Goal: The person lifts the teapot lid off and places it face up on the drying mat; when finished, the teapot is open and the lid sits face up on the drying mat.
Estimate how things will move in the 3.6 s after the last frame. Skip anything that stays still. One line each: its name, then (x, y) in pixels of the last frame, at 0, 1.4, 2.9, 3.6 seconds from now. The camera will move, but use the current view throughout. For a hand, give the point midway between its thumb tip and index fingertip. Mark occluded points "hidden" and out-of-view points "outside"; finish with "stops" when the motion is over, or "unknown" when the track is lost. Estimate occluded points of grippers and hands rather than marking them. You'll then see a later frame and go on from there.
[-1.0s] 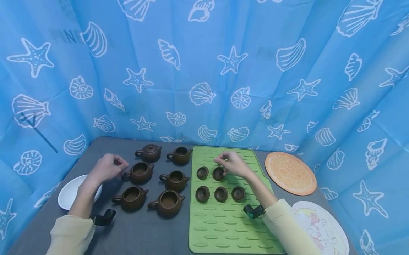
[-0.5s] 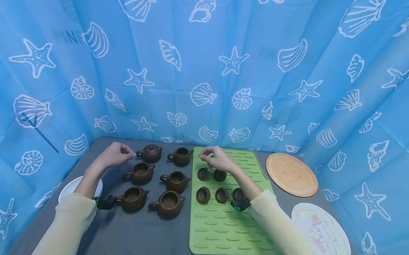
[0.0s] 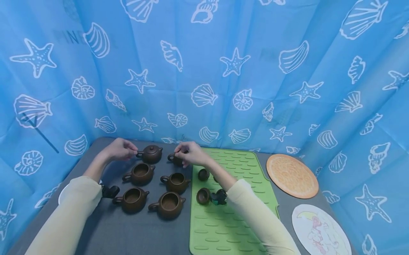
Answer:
small brown clay teapot lid: (151, 150) (150, 150) (197, 145) (228, 157)
right hand: (179, 154) (154, 148) (202, 144) (232, 153)

